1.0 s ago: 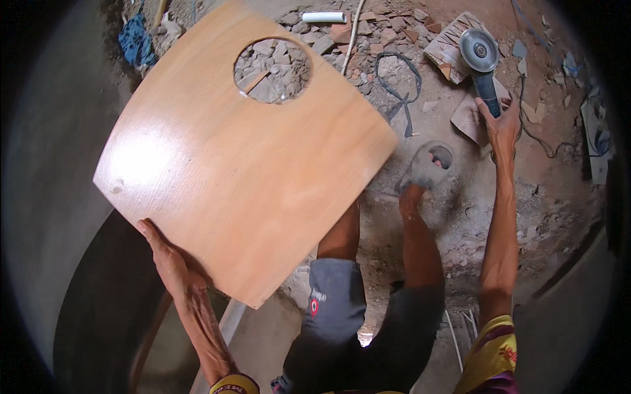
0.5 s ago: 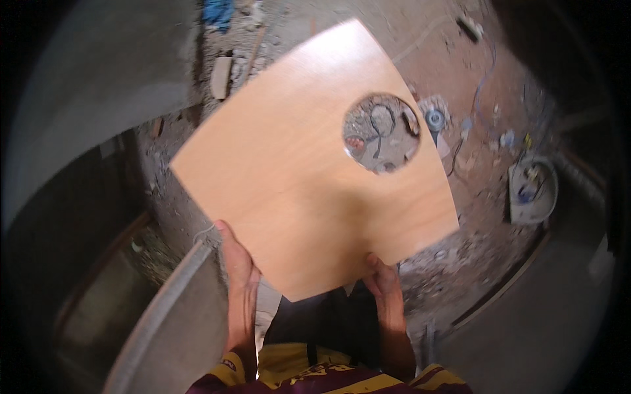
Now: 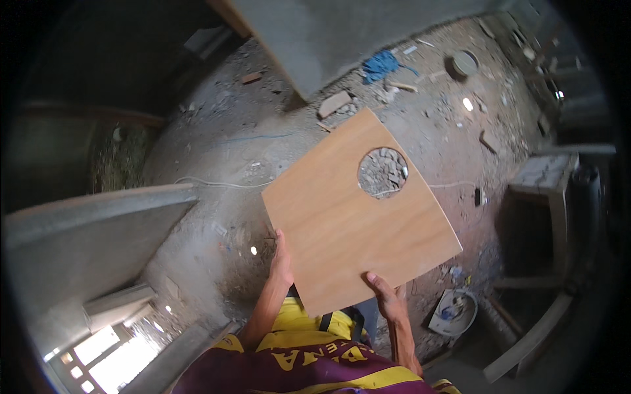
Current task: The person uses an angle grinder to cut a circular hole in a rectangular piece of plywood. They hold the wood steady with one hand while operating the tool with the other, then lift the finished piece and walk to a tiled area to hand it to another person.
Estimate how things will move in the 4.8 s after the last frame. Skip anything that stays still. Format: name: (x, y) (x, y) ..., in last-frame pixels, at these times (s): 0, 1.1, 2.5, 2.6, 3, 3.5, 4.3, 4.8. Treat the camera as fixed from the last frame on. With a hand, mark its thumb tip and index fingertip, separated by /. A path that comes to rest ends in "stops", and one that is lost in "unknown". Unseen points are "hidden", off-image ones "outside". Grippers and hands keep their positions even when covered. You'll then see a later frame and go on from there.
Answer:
wood-grain panel with a round hole: (357, 215) (149, 131) (86, 160) (84, 157) (78, 147) (75, 128) (89, 87) (98, 61)
left hand: (278, 230)/(298, 228) (160, 165)/(170, 155) (45, 177)/(47, 176) (43, 174)/(45, 174) (37, 164)/(37, 164) (53, 157)/(55, 157) (64, 110)/(66, 110) (62, 61)/(63, 59)
right hand: (369, 275)/(374, 265) (138, 123)/(145, 119) (84, 159)/(89, 158) (81, 156)/(86, 155) (75, 147)/(81, 144) (73, 128)/(76, 128) (85, 92)/(89, 90) (96, 63)/(99, 62)

